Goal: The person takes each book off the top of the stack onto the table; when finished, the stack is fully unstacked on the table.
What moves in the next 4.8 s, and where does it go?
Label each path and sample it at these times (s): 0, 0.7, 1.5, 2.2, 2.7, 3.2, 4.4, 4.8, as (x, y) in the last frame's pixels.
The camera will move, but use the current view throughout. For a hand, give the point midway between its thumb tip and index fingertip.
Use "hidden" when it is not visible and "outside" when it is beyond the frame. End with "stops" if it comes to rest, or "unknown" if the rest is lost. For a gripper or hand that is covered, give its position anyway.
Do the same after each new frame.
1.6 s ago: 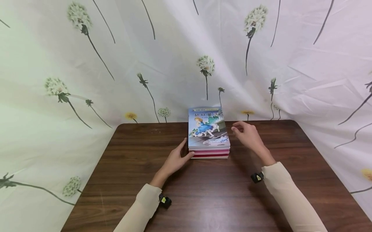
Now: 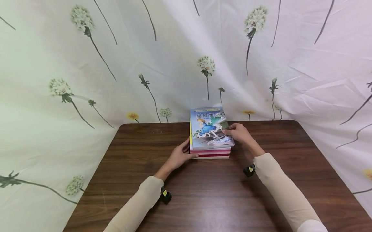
blue fairy-tale book with girl on cover: (211, 127) (215, 128) (223, 127) (236, 127) (247, 127) (254, 128) (251, 135) (251, 137)
right hand: (220, 129) (222, 130) (228, 127) (242, 128) (254, 128) (264, 129) (259, 135) (259, 138)

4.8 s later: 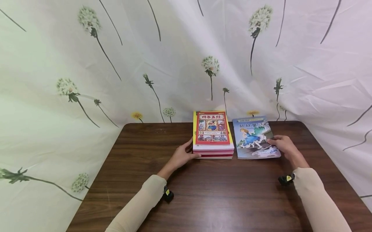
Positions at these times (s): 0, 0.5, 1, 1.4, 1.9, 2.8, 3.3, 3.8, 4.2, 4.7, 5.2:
right hand: (263, 139) (262, 141) (262, 142) (262, 142) (254, 135) (228, 123) (219, 121) (214, 124) (216, 125) (216, 122) (216, 119)

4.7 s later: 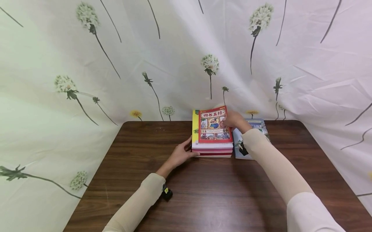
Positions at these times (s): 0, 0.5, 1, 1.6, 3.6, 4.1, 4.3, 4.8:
red book with picture panels: (214, 125) (215, 121) (219, 120) (228, 117) (287, 128) (293, 132) stops
right hand: (216, 121) (215, 118) (218, 113) (230, 110) (292, 124) unknown

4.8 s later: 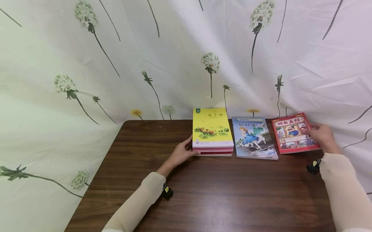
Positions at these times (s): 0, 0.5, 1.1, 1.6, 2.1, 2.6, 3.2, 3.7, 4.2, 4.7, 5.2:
right hand: (300, 129) (293, 137) (291, 136) (291, 136) (287, 132) (245, 133) (218, 140) stops

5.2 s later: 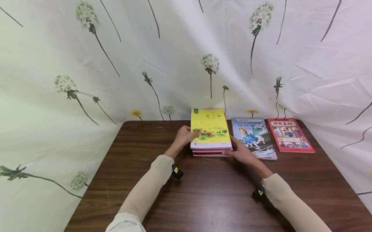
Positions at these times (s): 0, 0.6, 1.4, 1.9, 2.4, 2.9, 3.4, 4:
yellow book: (209, 128) (202, 128) (193, 122) (183, 121) (173, 123) (168, 128) (171, 136) (172, 137)
left hand: (188, 132) (182, 126) (172, 117) (163, 117) (153, 119) (148, 124) (152, 131) (155, 134)

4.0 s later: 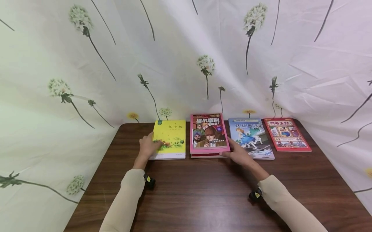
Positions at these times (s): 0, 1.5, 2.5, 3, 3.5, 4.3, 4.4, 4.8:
left hand: (152, 136) (157, 140) (177, 127) (186, 132) (191, 139) (189, 138) (190, 138) (186, 129)

